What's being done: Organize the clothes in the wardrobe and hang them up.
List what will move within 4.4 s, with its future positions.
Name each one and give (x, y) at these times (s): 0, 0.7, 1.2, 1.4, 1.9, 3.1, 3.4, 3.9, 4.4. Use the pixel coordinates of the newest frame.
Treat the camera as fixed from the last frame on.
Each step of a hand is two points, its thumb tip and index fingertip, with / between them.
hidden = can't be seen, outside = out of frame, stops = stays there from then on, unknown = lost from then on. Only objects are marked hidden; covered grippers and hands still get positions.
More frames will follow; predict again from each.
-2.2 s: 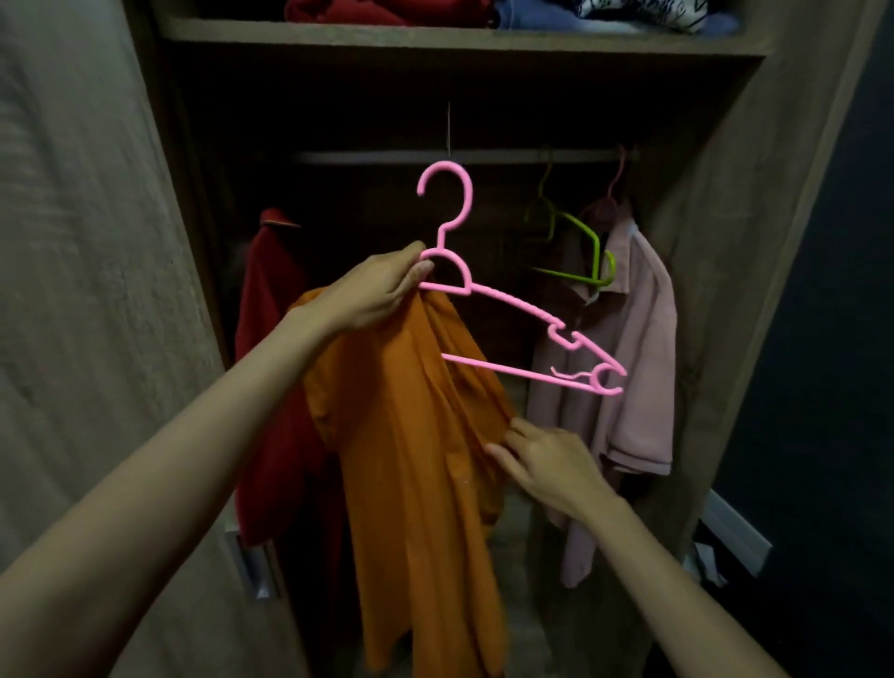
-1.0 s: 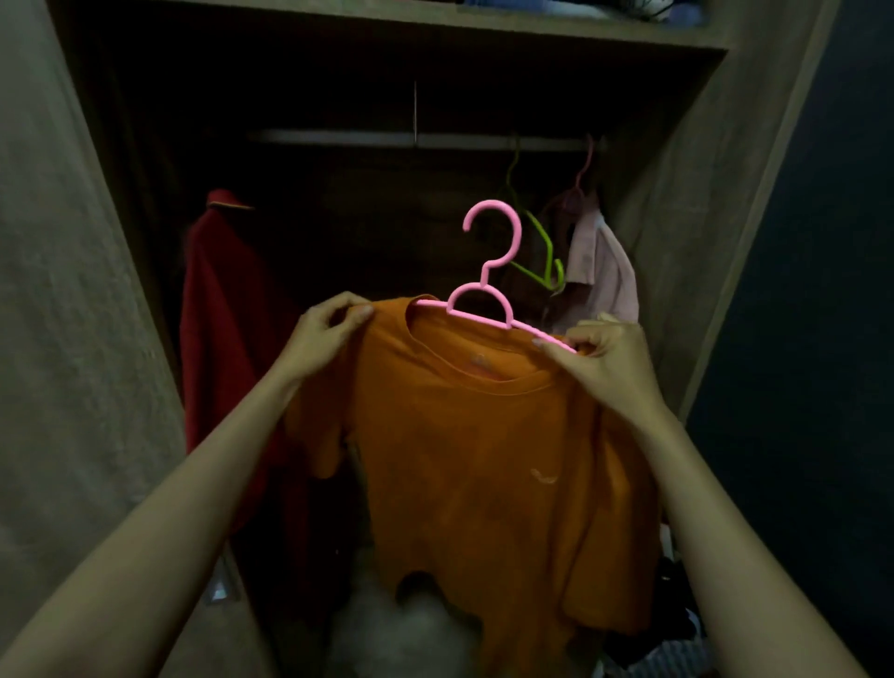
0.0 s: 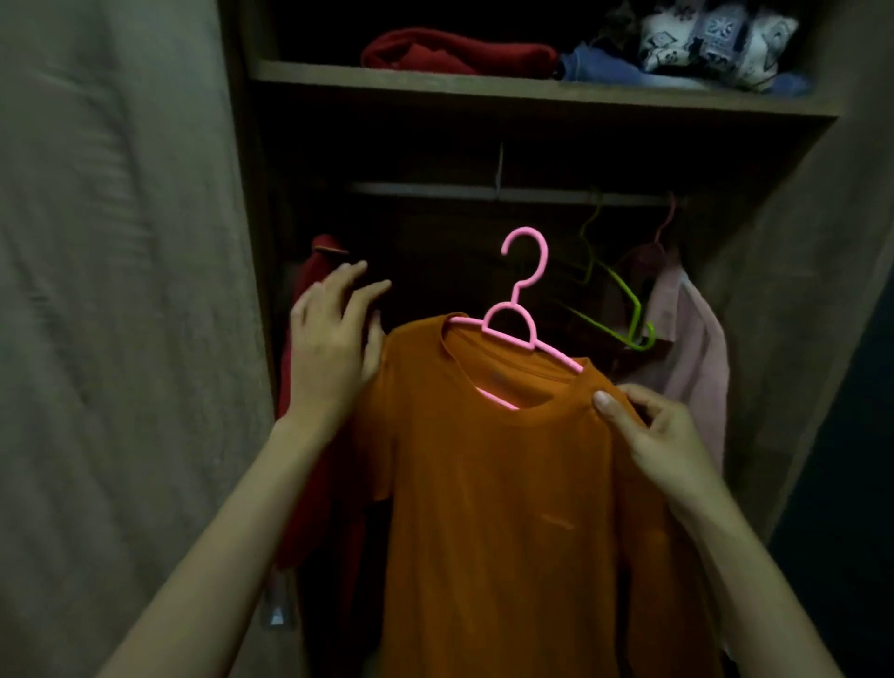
orange T-shirt: (503, 517) (431, 432) (436, 426) (417, 340) stops
pink plastic hanger: (510, 337) (432, 240) (425, 247) stops
red polo shirt with white trim: (461, 55) (461, 55) (461, 55) (461, 55) (457, 66) outside (465, 291) (492, 502) (506, 526)
left hand: (373, 314)/(376, 279) (267, 305)/(214, 241) (270, 305)/(217, 240) (283, 291)/(232, 232) (393, 22)/outside outside (486, 118)/(461, 121) (477, 385)/(483, 414) (480, 401)/(480, 424)
right hand: (600, 389)/(583, 398) (441, 286)/(435, 284) (431, 294)/(441, 285) (449, 285)/(461, 258) (518, 35)/(536, 24) outside (656, 78)/(593, 172) (587, 360)/(567, 404) (553, 385)/(552, 423)

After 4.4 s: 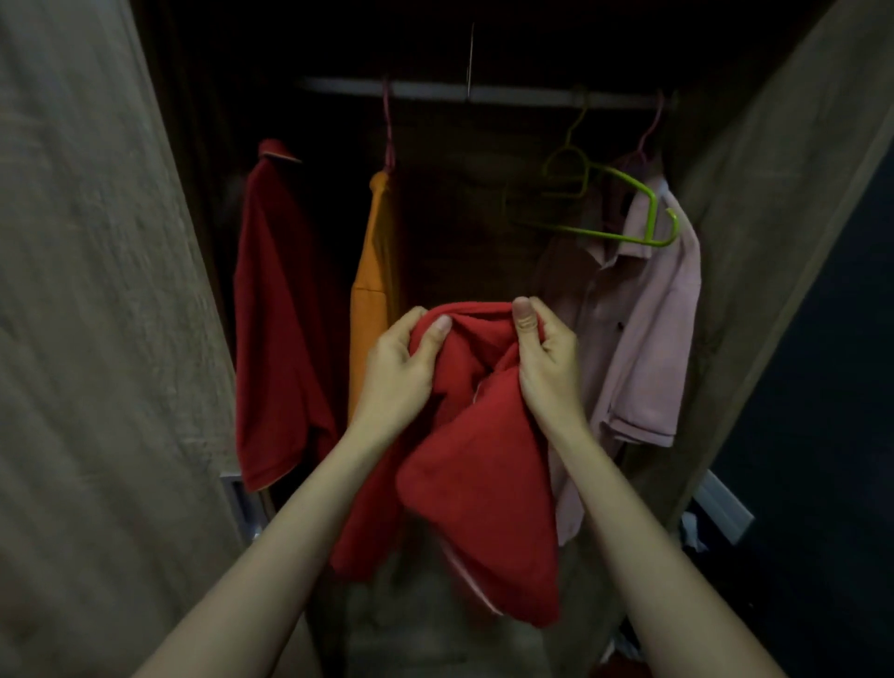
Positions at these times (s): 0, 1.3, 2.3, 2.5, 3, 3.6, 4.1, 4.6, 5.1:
red polo shirt with white trim: (475, 440) (457, 367) (463, 370) (439, 375) (424, 381) (448, 424) (530, 446) (498, 440) (405, 377)
green plastic hanger: (587, 196) (587, 196) (587, 196) (587, 196) (587, 196) (587, 196) (587, 196) (587, 196) (566, 183)
left hand: (445, 316)/(446, 342) (392, 251)/(396, 269) (439, 269)/(447, 275) (413, 248)/(424, 238) (379, 254)/(387, 252) (425, 284)/(421, 293) (465, 364)/(460, 385) (494, 267)/(495, 284) (440, 194)/(434, 221)
right hand: (521, 298)/(519, 337) (544, 322)/(535, 332) (552, 304)/(516, 332) (546, 362)/(505, 375) (542, 358)/(519, 352) (538, 222)/(532, 253) (513, 268)/(505, 299) (563, 234)/(558, 273) (569, 218)/(585, 211)

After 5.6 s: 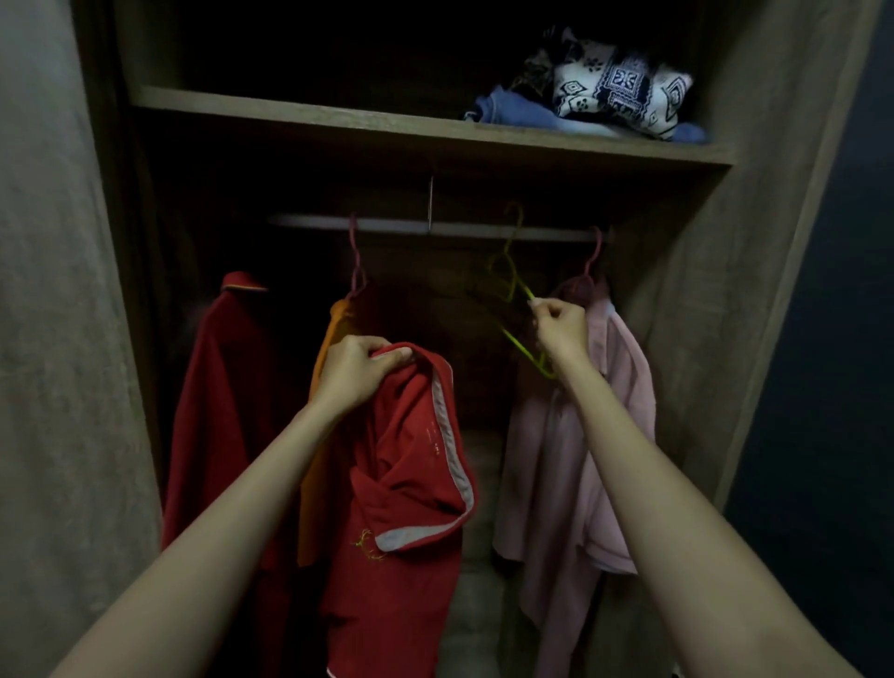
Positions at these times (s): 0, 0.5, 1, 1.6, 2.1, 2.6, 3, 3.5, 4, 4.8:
red polo shirt with white trim: (402, 503) (402, 514) (408, 512) (460, 527) (411, 524) (473, 521) (481, 493) (440, 524) (467, 564) (511, 576)
green plastic hanger: (517, 296) (531, 369) (558, 457) (570, 431) (560, 448) (561, 419) (572, 386) (527, 373) (491, 413) (523, 407)
left hand: (408, 348)/(399, 362) (419, 334)/(418, 350) (415, 330)/(414, 343) (471, 354)/(465, 347) (439, 331)/(439, 338) (488, 355)/(483, 342) (503, 337)/(500, 328) (456, 330)/(462, 320) (430, 381)/(443, 363) (450, 361)/(459, 351)
right hand: (535, 303)/(526, 304) (584, 404)/(566, 397) (645, 504)/(614, 496) (624, 470)/(594, 465) (634, 496)/(601, 493) (625, 471)/(593, 469) (669, 415)/(652, 413) (555, 519)/(567, 517) (661, 482)/(651, 495) (607, 419)/(613, 435)

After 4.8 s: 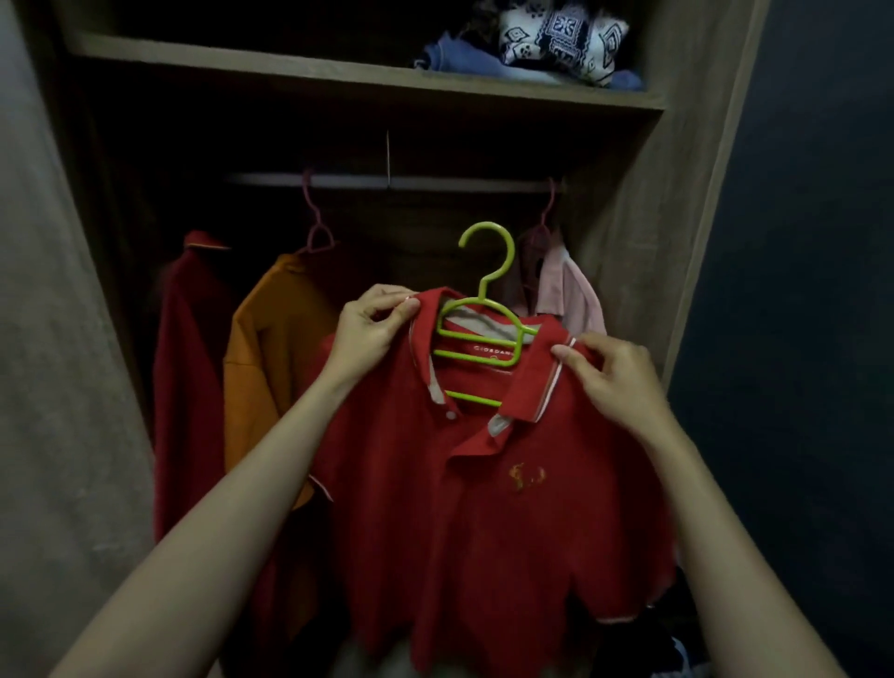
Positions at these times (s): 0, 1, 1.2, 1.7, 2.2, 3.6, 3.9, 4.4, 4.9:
red polo shirt with white trim: (482, 496) (435, 399) (435, 401) (446, 392) (485, 380) (485, 380) (485, 380) hidden hidden
green plastic hanger: (479, 335) (435, 221) (433, 224) (438, 231) (414, 226) hidden hidden hidden hidden
wooden sliding wardrobe door: (63, 391) (63, 391) (63, 391) (63, 391) (63, 391) (98, 445) (236, 423) (378, 408) (428, 416)
left hand: (415, 306)/(422, 296) (126, 322)/(44, 273) (126, 322)/(44, 274) (130, 323)/(49, 269) (131, 340)/(71, 287) (274, 451)/(269, 398) (386, 449)/(395, 396) (499, 447)/(515, 396) (542, 444)/(564, 392)
right hand: (555, 346)/(562, 361) (462, 251)/(452, 266) (458, 251)/(452, 266) (457, 269)/(456, 272) (402, 374)/(409, 359) (326, 601)/(348, 598) (430, 581)/(441, 581) (550, 555)/(560, 555) (583, 543)/(628, 538)

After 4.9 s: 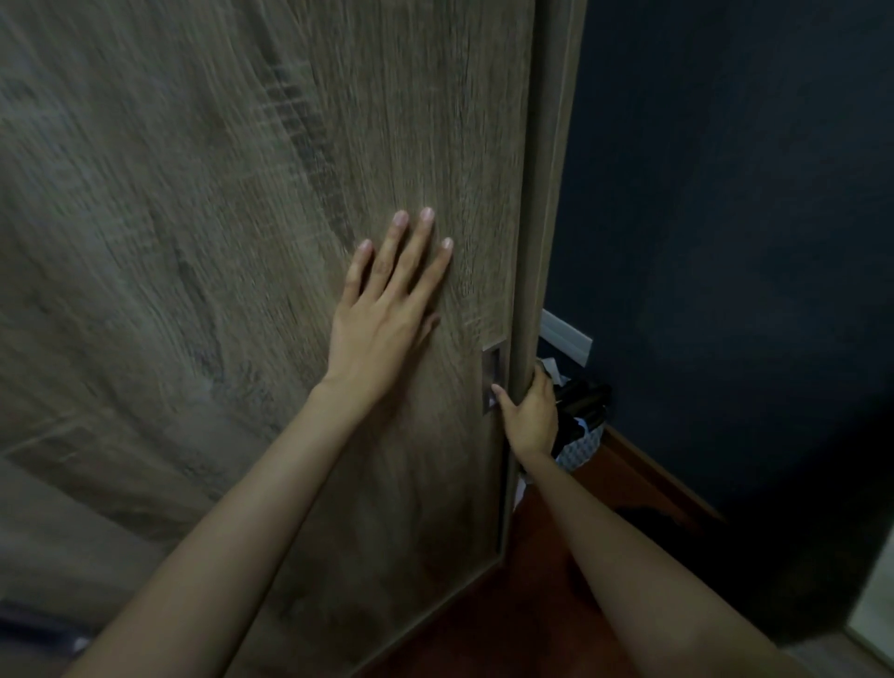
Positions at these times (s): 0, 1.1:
wooden sliding wardrobe door: (265, 308) (251, 333)
right hand: (493, 384)/(534, 365) (516, 328)/(548, 301)

